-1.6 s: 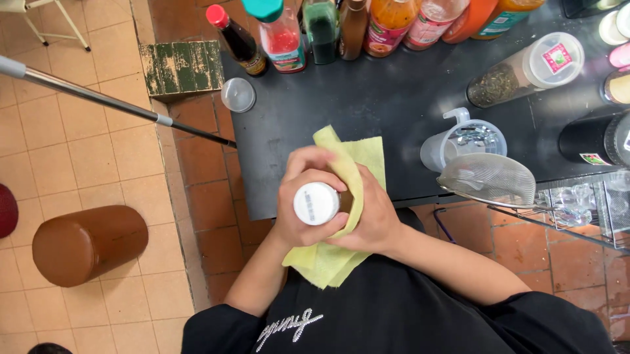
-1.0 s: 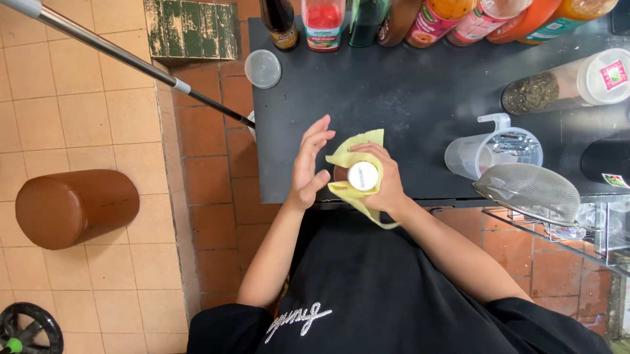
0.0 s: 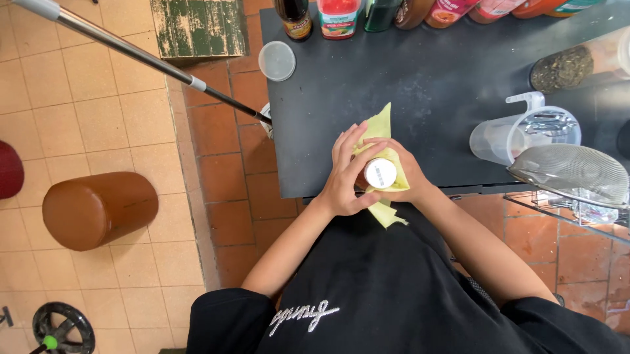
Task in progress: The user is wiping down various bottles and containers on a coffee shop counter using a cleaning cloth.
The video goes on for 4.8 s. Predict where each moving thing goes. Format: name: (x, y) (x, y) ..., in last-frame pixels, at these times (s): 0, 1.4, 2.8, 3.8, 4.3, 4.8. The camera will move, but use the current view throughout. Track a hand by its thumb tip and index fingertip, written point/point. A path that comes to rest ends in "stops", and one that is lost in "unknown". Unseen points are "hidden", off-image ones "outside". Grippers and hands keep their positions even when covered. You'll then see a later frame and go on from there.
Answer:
yellow cleaning cloth: (379, 157) (384, 163) (551, 278) outside outside outside
peach syrup bottle with white cap: (374, 175) (368, 171) (470, 312) outside outside outside
left hand: (370, 186)/(383, 144) (395, 184)/(397, 156) outside unknown
right hand: (367, 191)/(366, 150) (355, 183)/(366, 149) (508, 351)/(533, 250) unknown

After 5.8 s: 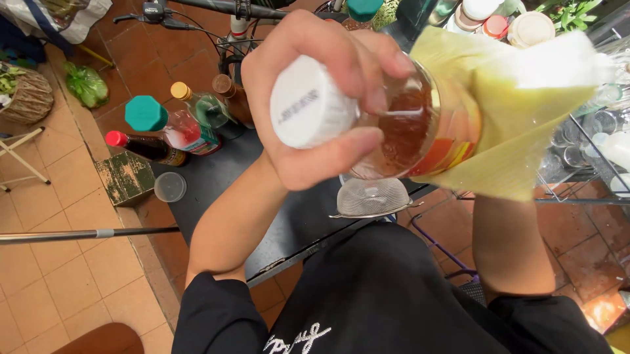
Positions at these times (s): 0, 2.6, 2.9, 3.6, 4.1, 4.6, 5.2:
yellow cleaning cloth: (507, 108) (576, 173) (571, 156) (517, 123) (574, 55) (403, 88) (269, 206)
peach syrup bottle with white cap: (399, 120) (367, 47) stops
square green syrup bottle with white pump: (423, 14) (423, 14) (423, 14) outside outside (320, 137) (112, 314)
right hand: (447, 128)/(430, 100) outside/(613, 160) outside/(603, 135) (581, 98)/(516, 98) outside/(572, 9) (380, 117)/(348, 91) (241, 251)/(224, 229)

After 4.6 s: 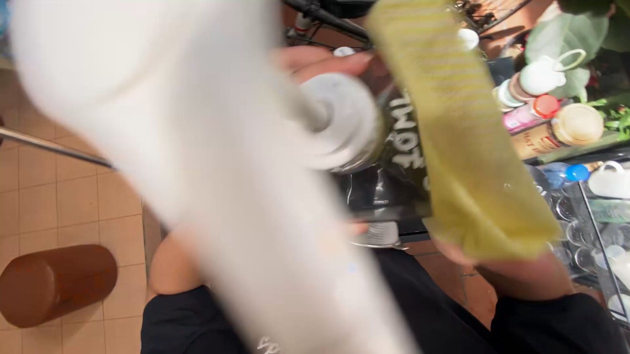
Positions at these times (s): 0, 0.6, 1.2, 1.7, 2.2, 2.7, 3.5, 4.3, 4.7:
yellow cleaning cloth: (463, 133) (295, 186) (209, 193) (245, 209) (216, 211) (239, 203) (252, 197) (264, 193) (290, 187)
square green syrup bottle with white pump: (379, 143) (44, 252) (82, 291) (128, 260) (196, 228) (203, 211) (218, 221) (201, 201) (247, 194)
left hand: (349, 202)/(346, 68) (130, 295)/(69, 181) (127, 345)/(86, 244) (155, 289)/(138, 226) (229, 235)/(203, 204) (237, 221)/(193, 199) (240, 232)/(207, 198) (228, 209)/(216, 187) (240, 197)/(220, 180)
right hand: (430, 150)/(409, 114) (252, 214)/(245, 188) (204, 250)/(192, 239) (249, 232)/(237, 230) (200, 236)/(206, 212) (219, 219)/(220, 195) (259, 204)/(250, 195) (258, 218)/(260, 203) (285, 195)/(282, 189)

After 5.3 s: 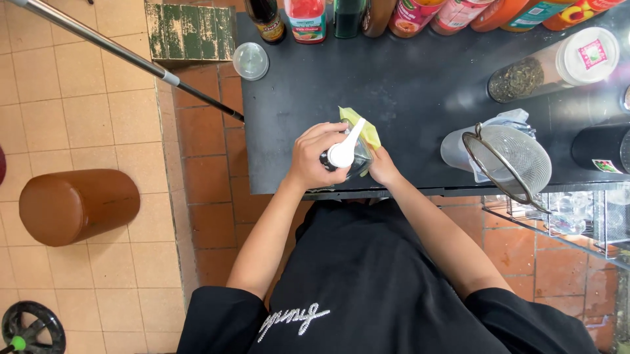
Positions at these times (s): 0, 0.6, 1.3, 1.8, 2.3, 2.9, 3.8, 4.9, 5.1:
yellow cleaning cloth: (361, 128) (360, 130) (370, 126) (355, 110) (370, 158) (383, 148) (361, 110) (348, 120) (372, 123)
square green syrup bottle with white pump: (348, 155) (349, 153) (318, 153) (338, 163) (320, 154) (338, 152) (343, 144) (346, 163) (348, 152)
left hand: (347, 161)/(345, 138) (357, 161)/(347, 141) (294, 154)/(273, 137) (300, 168)/(281, 152) (293, 156)/(275, 141) (344, 165)/(326, 134) (359, 171)/(336, 112) (346, 175)/(359, 135) (356, 157)/(356, 136)
right hand: (362, 142)/(354, 132) (364, 141)/(352, 139) (365, 154)/(363, 130) (370, 133)/(345, 132) (373, 158)/(356, 148) (383, 168)/(385, 153) (370, 134)/(352, 126) (369, 137)/(349, 138) (376, 147)/(359, 135)

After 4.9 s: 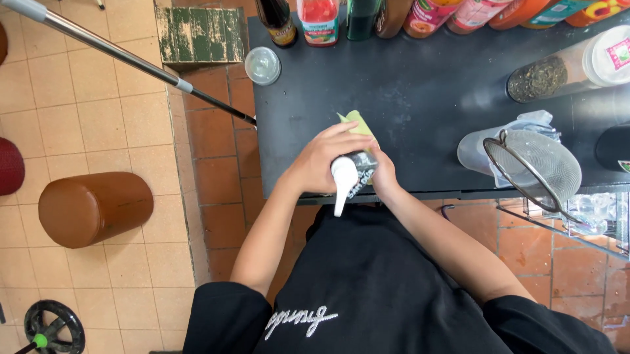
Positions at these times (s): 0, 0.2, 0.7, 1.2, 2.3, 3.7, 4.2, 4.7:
yellow cleaning cloth: (356, 124) (381, 127) (373, 131) (353, 122) (364, 143) (354, 153) (342, 123) (325, 146)
square green syrup bottle with white pump: (354, 167) (356, 157) (351, 151) (349, 170) (346, 185) (299, 170) (316, 172) (313, 177)
left hand: (354, 180)/(367, 140) (365, 162)/(364, 141) (354, 154)/(346, 140) (333, 178)/(324, 163) (355, 195)/(350, 188) (313, 190)/(282, 145) (302, 178)/(290, 141) (309, 193)/(277, 164)
right hand: (377, 141)/(357, 142) (385, 152)/(367, 139) (380, 143)/(368, 141) (373, 148)/(348, 148) (387, 155)/(367, 149) (359, 156)/(347, 158) (336, 131)/(322, 134) (339, 144)/(323, 149)

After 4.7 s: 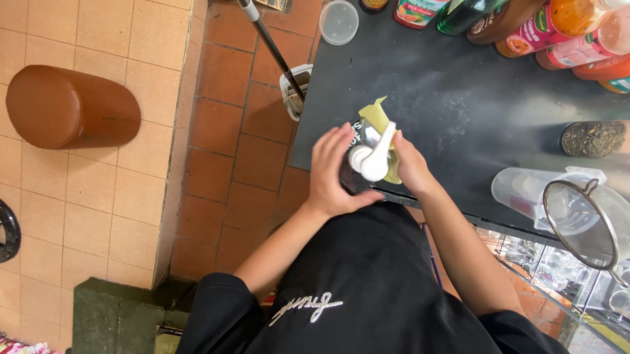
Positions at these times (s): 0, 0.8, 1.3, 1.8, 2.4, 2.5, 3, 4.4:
yellow cleaning cloth: (379, 128) (407, 137) (421, 132) (449, 156) (411, 149) (414, 144) (424, 140) outside
square green syrup bottle with white pump: (364, 157) (378, 153) (415, 175) (429, 174) (400, 194) (401, 187) (404, 148) hidden
left hand: (364, 174)/(344, 131) (392, 188)/(377, 142) (408, 207)/(437, 153) (419, 192)/(414, 126) (384, 223)/(418, 162) (387, 216)/(416, 158) (393, 161)/(385, 101) unknown
right hand: (398, 131)/(374, 130) (424, 159)/(406, 144) (431, 156)/(414, 148) (449, 181)/(438, 169) (437, 161)/(413, 153) (432, 163)/(410, 156) (427, 160)/(419, 137) outside

